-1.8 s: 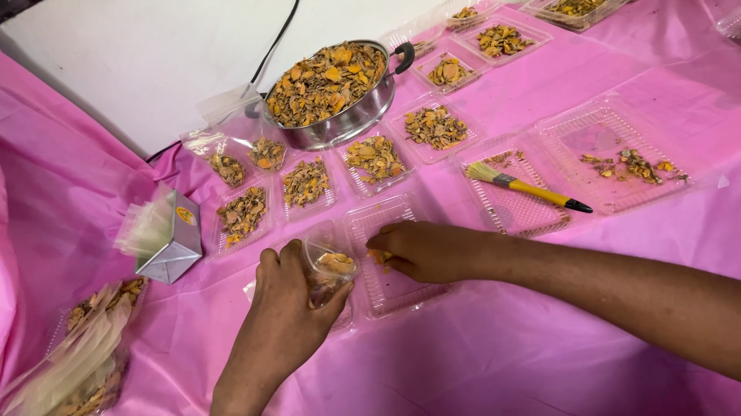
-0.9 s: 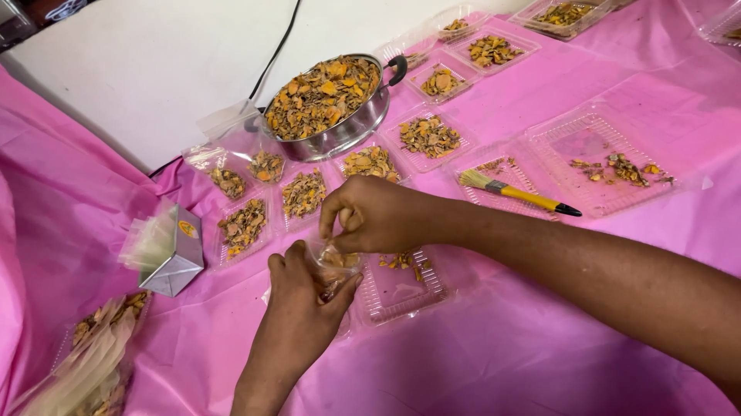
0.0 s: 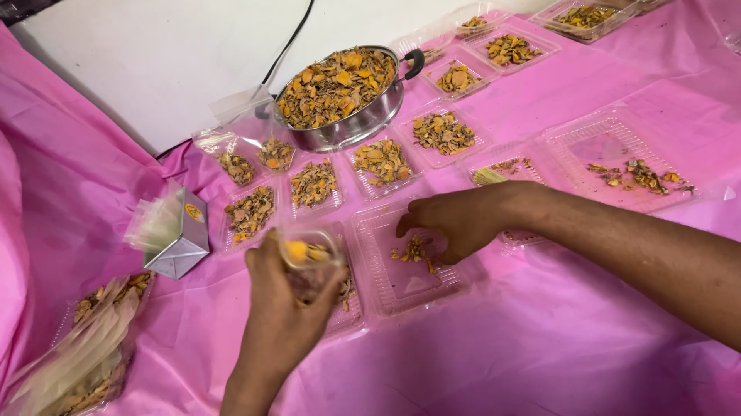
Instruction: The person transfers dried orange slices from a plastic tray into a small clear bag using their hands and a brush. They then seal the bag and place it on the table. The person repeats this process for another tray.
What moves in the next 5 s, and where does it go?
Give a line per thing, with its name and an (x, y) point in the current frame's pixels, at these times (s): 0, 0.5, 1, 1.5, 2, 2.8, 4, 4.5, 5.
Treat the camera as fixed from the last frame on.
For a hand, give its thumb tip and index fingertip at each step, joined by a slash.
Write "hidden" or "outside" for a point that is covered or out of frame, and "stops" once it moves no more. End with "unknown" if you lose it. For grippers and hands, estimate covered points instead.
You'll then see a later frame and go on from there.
small clear zip bag: (310, 266) (335, 270) (345, 262) (345, 262) (343, 260) (345, 259) (341, 260) (340, 258) (333, 254)
pinch of dried orange slices: (415, 252) (415, 252) (400, 265) (396, 259) (394, 261) (386, 262) (387, 271) (384, 267) (337, 236)
left hand: (344, 277)/(287, 226) (365, 291)/(311, 233) (377, 283)/(321, 228) (376, 282)/(320, 228) (374, 282)/(318, 227) (375, 282)/(318, 226) (371, 283)/(316, 225) (371, 281)/(315, 225) (365, 269)/(305, 222)
right hand: (434, 261)/(399, 237) (430, 261)/(410, 259) (414, 260)/(408, 269) (439, 245)/(437, 250) (419, 257)/(416, 263) (403, 266)/(398, 273) (399, 274)/(409, 282) (401, 272)/(413, 276) (340, 224)/(347, 236)

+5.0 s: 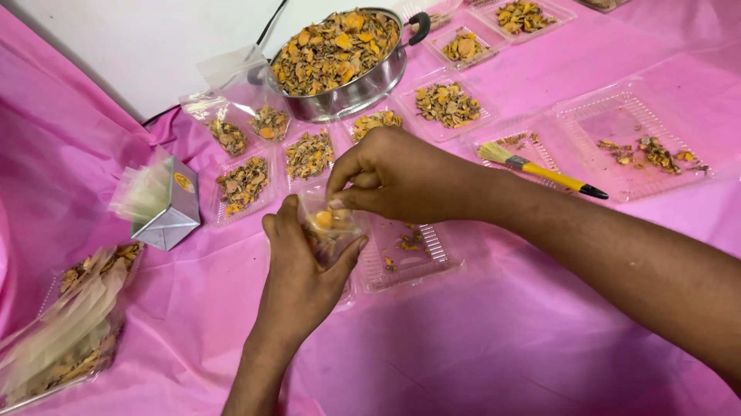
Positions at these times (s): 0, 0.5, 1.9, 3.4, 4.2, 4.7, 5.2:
small clear zip bag: (330, 230) (315, 230) (323, 238) stops
left hand: (363, 246)/(301, 196) (350, 244)/(285, 197) (356, 255)/(291, 201) (348, 249)/(286, 203) (356, 250)/(296, 203) (357, 251)/(307, 206) (353, 253)/(295, 204)
right hand: (339, 198)/(346, 211) (385, 182)/(362, 190) (431, 245)/(431, 252) (431, 236)/(441, 241) (420, 214)/(417, 224) (381, 179)/(360, 189) (396, 265)/(397, 250)

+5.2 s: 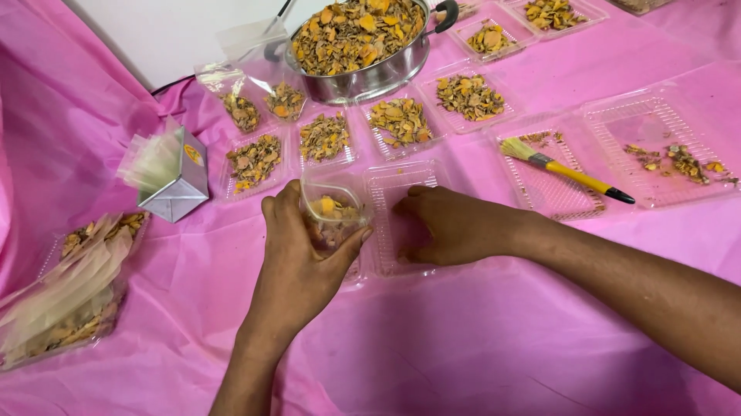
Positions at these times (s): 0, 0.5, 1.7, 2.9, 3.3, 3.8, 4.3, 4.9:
small clear zip bag: (335, 216) (336, 216) (338, 216) (349, 211) (337, 215) (343, 213) (346, 215) (326, 217)
left hand: (368, 234)/(312, 180) (369, 236)/(317, 182) (373, 237)/(321, 187) (382, 231)/(321, 178) (367, 236)/(309, 180) (376, 235)/(324, 186) (380, 236)/(326, 189) (361, 233)/(321, 194)
right hand: (408, 251)/(409, 236) (420, 243)/(429, 253) (444, 227)/(448, 233) (379, 170)/(375, 170) (425, 201)/(411, 203) (439, 234)/(445, 242) (392, 173)/(400, 183) (424, 213)/(407, 217)

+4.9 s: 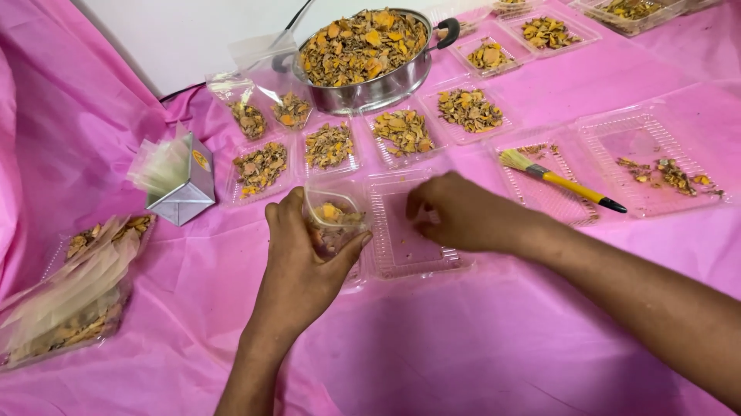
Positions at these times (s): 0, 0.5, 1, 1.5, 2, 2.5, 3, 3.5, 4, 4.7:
small clear zip bag: (335, 223) (340, 218) (360, 188) (404, 190) (441, 215) (486, 288) (463, 268) (458, 282) (456, 285) (454, 302)
left hand: (368, 238)/(329, 201) (370, 234)/(325, 190) (397, 202)/(338, 155) (440, 203)/(371, 158) (474, 233)/(411, 183) (464, 251)/(447, 274) (442, 231)/(433, 249) (445, 239)/(437, 255) (441, 242)/(431, 265) (448, 258)/(446, 270)
right hand: (427, 221)/(411, 225) (436, 237)/(444, 240) (436, 236)/(442, 246) (449, 140)/(445, 133) (463, 247)/(449, 189) (516, 281)/(501, 253) (478, 259)/(469, 221) (470, 281)/(453, 277) (467, 271)/(471, 278) (464, 309)/(447, 307)

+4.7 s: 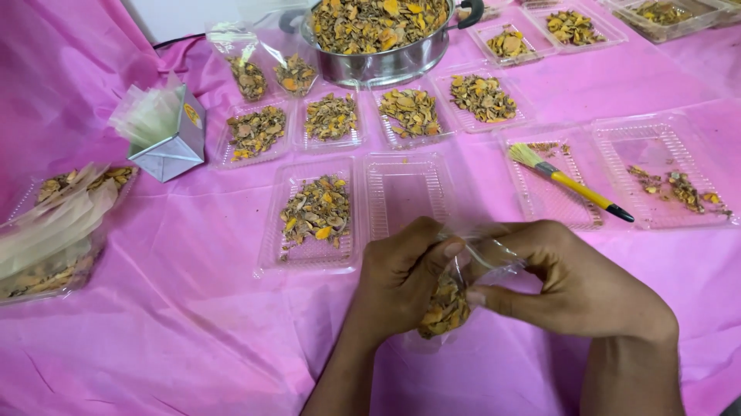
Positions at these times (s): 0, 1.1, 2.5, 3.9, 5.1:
small clear zip bag: (454, 289) (471, 295) (449, 295) (452, 155) (222, 68)
left hand: (453, 243)/(448, 255) (461, 263)/(467, 273) (470, 271)/(459, 290) (366, 255)/(374, 184) (312, 198)/(302, 184)
right hand: (466, 296)/(447, 293) (474, 264)/(472, 254) (480, 258)/(501, 274) (464, 109)/(492, 142) (196, 38)/(196, 48)

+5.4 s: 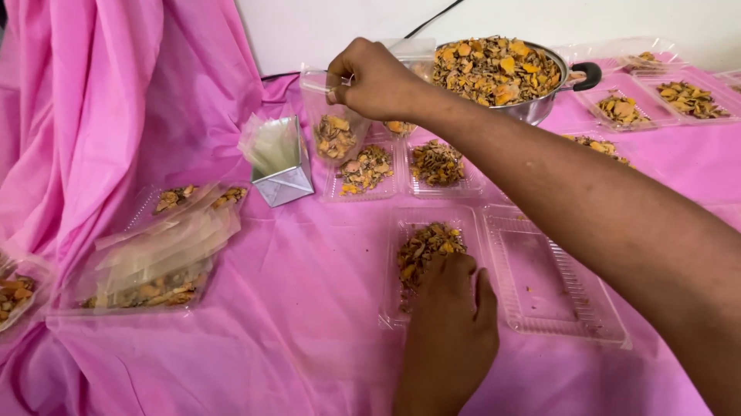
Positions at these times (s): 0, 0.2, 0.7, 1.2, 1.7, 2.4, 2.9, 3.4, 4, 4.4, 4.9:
small clear zip bag: (335, 121) (324, 152) (290, 199) (289, 218) (282, 223) stops
yellow-handled brush: (716, 268) (716, 268) (716, 268) (716, 268) (716, 268) (716, 268) (708, 268) outside (702, 223) (697, 236) (661, 228)
clear plastic clamshell tray: (486, 270) (486, 270) (486, 270) (486, 270) (486, 270) (486, 271) (543, 278) (555, 281) (561, 282) (552, 281) (583, 288)
left hand: (483, 277)/(480, 286) (515, 299)/(499, 306) (518, 300)/(505, 308) (516, 302)/(511, 295) (486, 277)/(480, 294) (493, 338)/(483, 304) (573, 350)/(547, 338) (472, 283)/(483, 289) (478, 296)/(493, 298) (481, 290)/(481, 298) (562, 280)/(548, 292)
right hand: (332, 99)/(328, 104) (318, 126)/(318, 126) (273, 180)/(279, 183) (286, 193)/(271, 183) unknown

